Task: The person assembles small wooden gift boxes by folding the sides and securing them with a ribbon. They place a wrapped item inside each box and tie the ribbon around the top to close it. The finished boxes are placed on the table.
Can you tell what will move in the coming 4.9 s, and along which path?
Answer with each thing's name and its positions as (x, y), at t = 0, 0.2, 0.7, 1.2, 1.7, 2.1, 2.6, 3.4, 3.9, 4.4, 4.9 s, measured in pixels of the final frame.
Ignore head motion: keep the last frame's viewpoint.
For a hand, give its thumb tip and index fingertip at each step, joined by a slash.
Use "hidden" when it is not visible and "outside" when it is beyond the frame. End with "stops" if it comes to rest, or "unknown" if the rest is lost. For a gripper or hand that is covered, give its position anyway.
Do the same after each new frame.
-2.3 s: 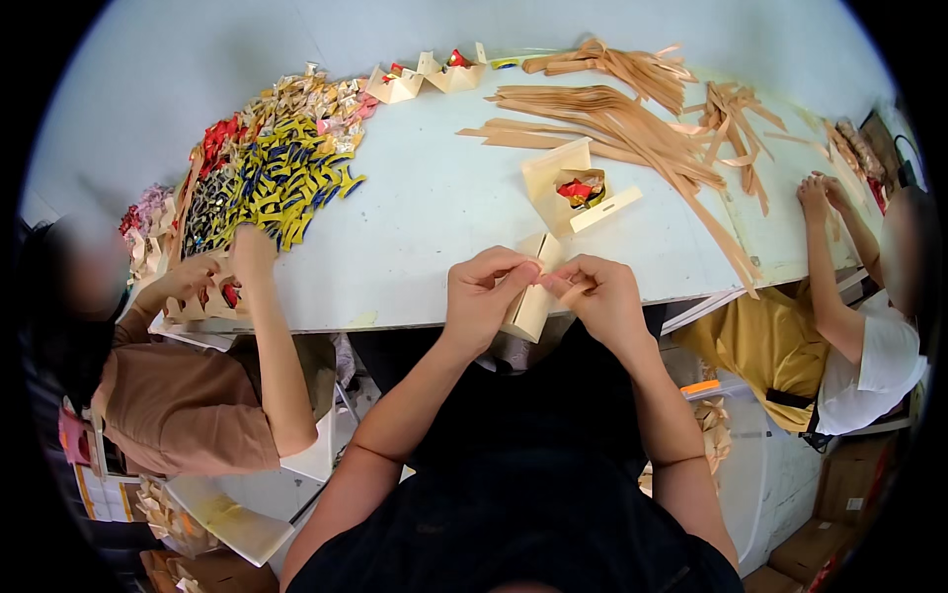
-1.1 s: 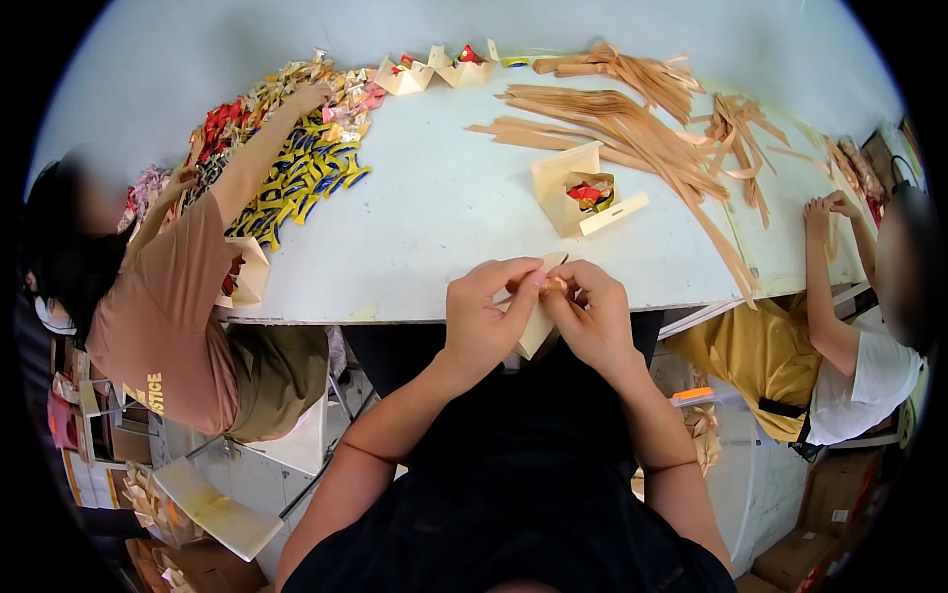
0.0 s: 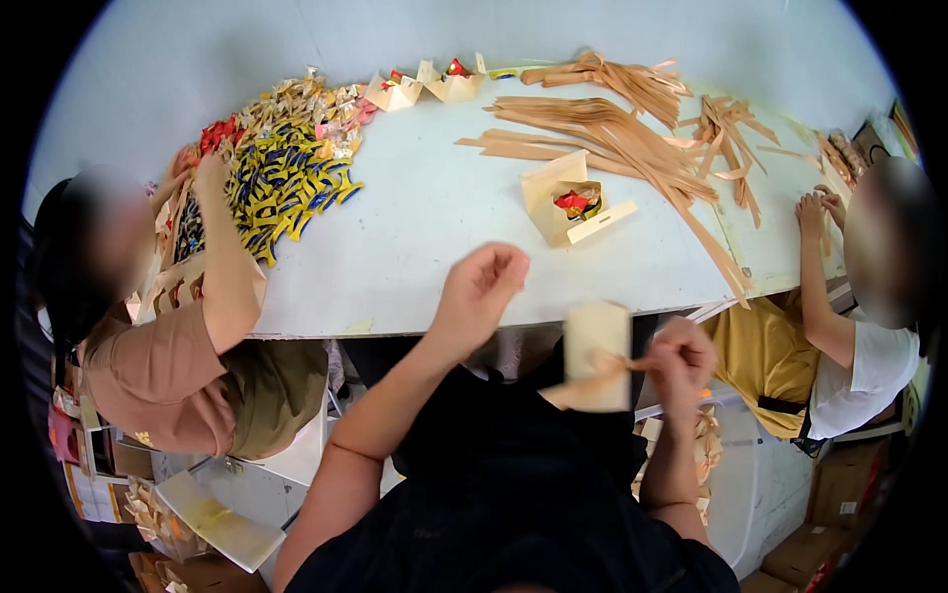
cream gift box: (570, 203) (570, 203) (568, 224) (532, 261) (523, 261) (477, 249) (478, 252) (513, 270) (508, 269) (491, 291) (512, 274)
tan ribbon: hidden hidden hidden hidden hidden hidden (509, 151) (643, 258) (628, 264) (612, 253) (622, 279)
left hand: (523, 264)/(527, 267) (515, 171)/(513, 182) (561, 189)/(562, 193) (540, 241)/(552, 226) (526, 257)/(533, 246) (479, 270)/(470, 243) (480, 274)/(474, 264) (511, 283)/(504, 257) (513, 287)/(495, 252) (516, 291)/(506, 262) (507, 285)/(499, 256)
right hand: (655, 350)/(661, 353) (708, 426)/(716, 406) (595, 246)/(593, 233) (547, 261)/(551, 248) (530, 250)/(534, 240) (502, 149)/(512, 144) (505, 147)/(514, 150) (547, 252)/(554, 265) (530, 269)/(535, 271) (496, 269)/(507, 265) (529, 274)/(535, 285)

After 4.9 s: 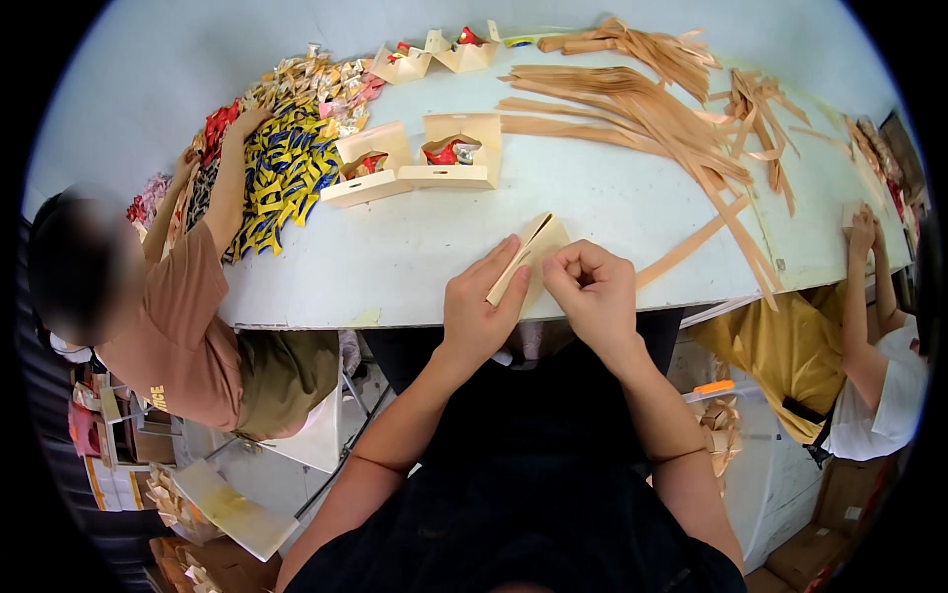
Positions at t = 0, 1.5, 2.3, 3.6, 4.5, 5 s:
cream gift box: (530, 261) (527, 272) (535, 280) stops
tan ribbon: (652, 271) (542, 265) (518, 184) (527, 261) (486, 240) (466, 249)
tan ribbon: hidden hidden hidden (562, 178) (600, 171) (623, 167)
left hand: (526, 272)/(516, 240) (476, 243)/(483, 246) (519, 217)/(535, 223) (531, 224)/(540, 238) (513, 224)/(536, 237) (522, 222)/(548, 235)
right hand: (549, 261)/(556, 273) (510, 269)/(545, 268) (521, 266)/(550, 262) (567, 219)/(583, 226) (558, 149)/(573, 180) (551, 292)/(554, 286)

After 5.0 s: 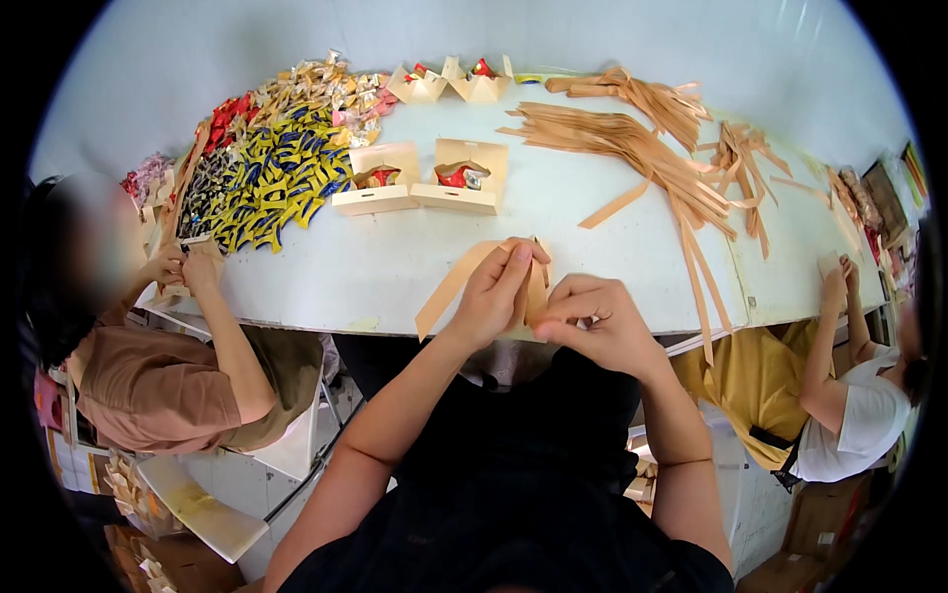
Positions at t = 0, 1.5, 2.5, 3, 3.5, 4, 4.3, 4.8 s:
cream gift box: (532, 296) (535, 300) (531, 316) (548, 336) (561, 334) (544, 325) (545, 327) (638, 359)
tan ribbon: (471, 267) (522, 282) (549, 294) (571, 313) (564, 297) (555, 310) (562, 299) (649, 363)
left hand: (523, 248)/(545, 262) (450, 282)/(422, 254) (531, 299)/(541, 294) (557, 318)/(564, 304) (555, 299)/(543, 277) (545, 292)/(536, 269) (552, 295)/(558, 296) (558, 340)/(556, 333)
right hand: (546, 311)/(549, 307) (622, 268)/(621, 254) (560, 296)/(569, 291) (584, 307)/(604, 326) (580, 319)/(585, 324) (557, 307)/(564, 301) (554, 300)/(561, 296) (692, 366)/(698, 367)

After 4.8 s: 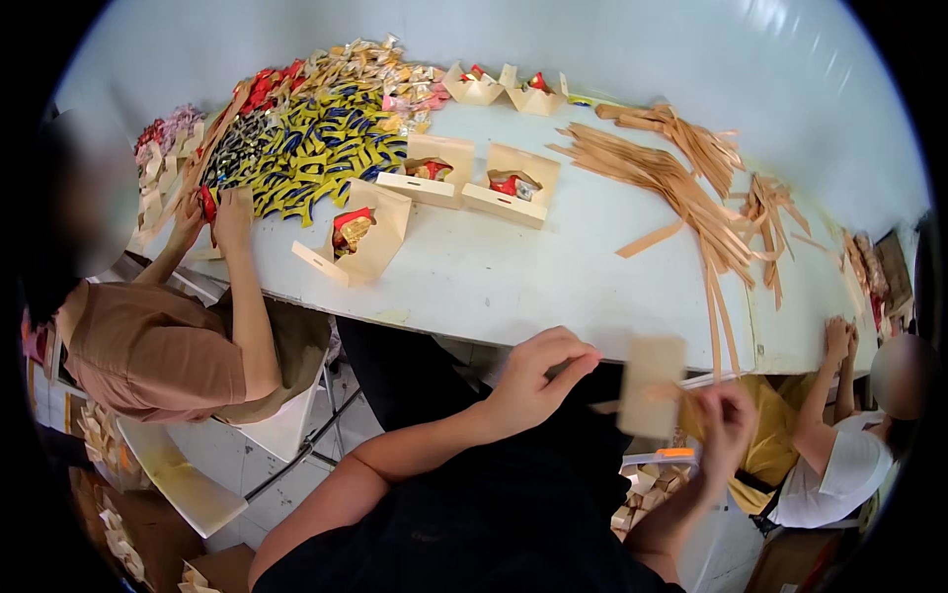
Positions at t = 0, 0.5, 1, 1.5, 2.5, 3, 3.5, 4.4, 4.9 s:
cream gift box: (512, 185) (512, 185) (512, 185) (562, 182) (807, 240) hidden hidden (797, 245) (797, 245)
cream gift box: (430, 170) (430, 170) (428, 176) (473, 169) (792, 243) hidden hidden (813, 297) (813, 297)
cream gift box: (357, 234) (357, 234) (358, 234) (363, 239) (405, 251) (406, 232) (404, 225) (506, 245) (525, 255)
left hand: (586, 359)/(585, 352) (296, 268)/(313, 285) (329, 249)/(341, 288) (325, 257)/(329, 287) (343, 257)/(346, 276) (347, 236)/(343, 235) (349, 228)/(347, 226) (442, 237)/(436, 260) (478, 266)/(481, 268)
right hand: (702, 399)/(707, 400) (642, 344)/(654, 328) (433, 224)/(449, 197) (501, 206)/(503, 200) (797, 258)/(801, 258) (789, 425)/(791, 420) (637, 465)/(654, 470) (680, 287)/(681, 267) (704, 140)/(695, 155)

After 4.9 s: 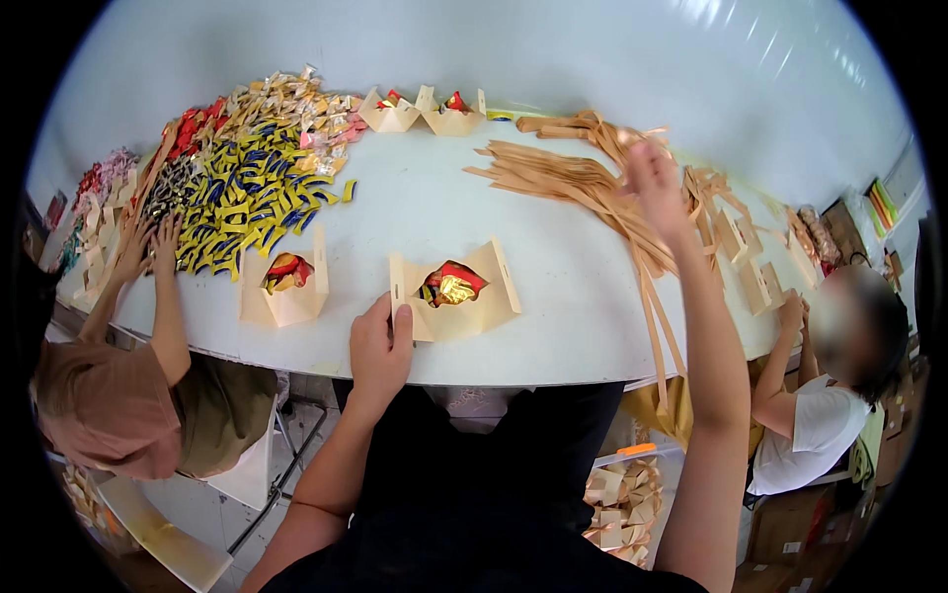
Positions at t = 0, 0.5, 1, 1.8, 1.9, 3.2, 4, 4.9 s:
cream gift box: (453, 291) (458, 299) (457, 297) (457, 297) (457, 297) (457, 297) (485, 322) (501, 334)
tan ribbon: (640, 139) (746, 205) (714, 114) (428, 411) (411, 420) (517, 561) (581, 419) (548, 357)
bundle of tan ribbons: (581, 184) (581, 184) (581, 184) (585, 168) (584, 166) (602, 172) stops
left hand: (408, 305)/(412, 306) (404, 307)/(404, 302) (543, 351)/(505, 259) (320, 450)/(376, 466) (303, 465)/(364, 482) (384, 319)/(372, 301) (447, 300)/(461, 284) (509, 348)/(508, 312)
right hand: (637, 150)/(628, 165) (753, 199)/(735, 213) (703, 140)/(681, 173) (583, 199)/(596, 174) (584, 191)/(598, 167) (563, 570)/(577, 565) (520, 359)/(513, 339) (494, 334)/(524, 289)

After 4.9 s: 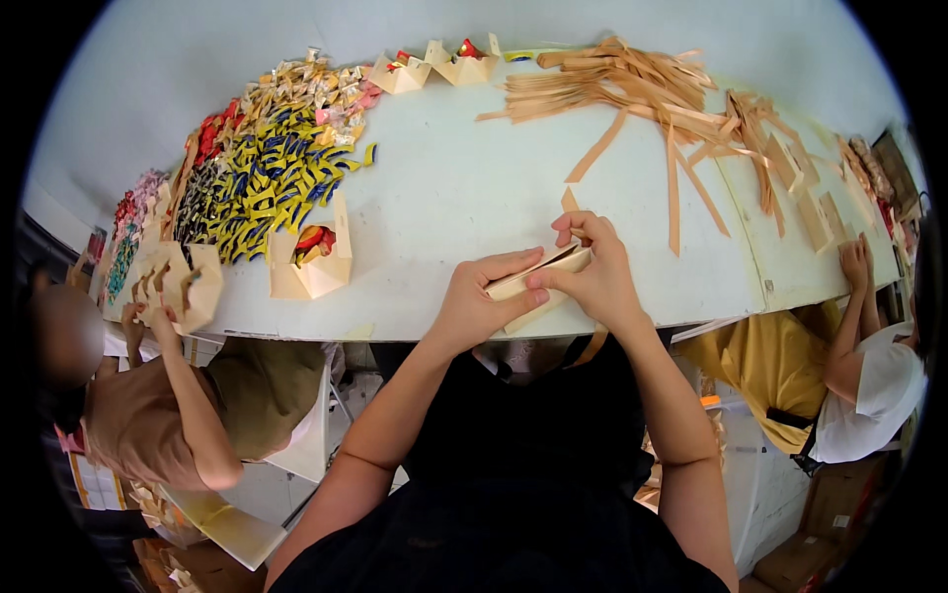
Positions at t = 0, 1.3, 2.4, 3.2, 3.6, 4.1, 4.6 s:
tan ribbon: (590, 304) (555, 283) (564, 287) (560, 281) (559, 290) (567, 290) (527, 269)
left hand: (544, 296)/(542, 257) (530, 284)/(524, 247) (534, 286)/(510, 278) (531, 288)/(522, 270) (529, 286)/(526, 272) (533, 290)/(530, 275) (517, 259)/(517, 266)
right hand: (527, 283)/(557, 230) (544, 273)/(539, 278) (542, 269)/(539, 279) (563, 274)/(556, 281) (559, 281)/(556, 290) (546, 273)/(543, 281) (540, 266)/(565, 290)

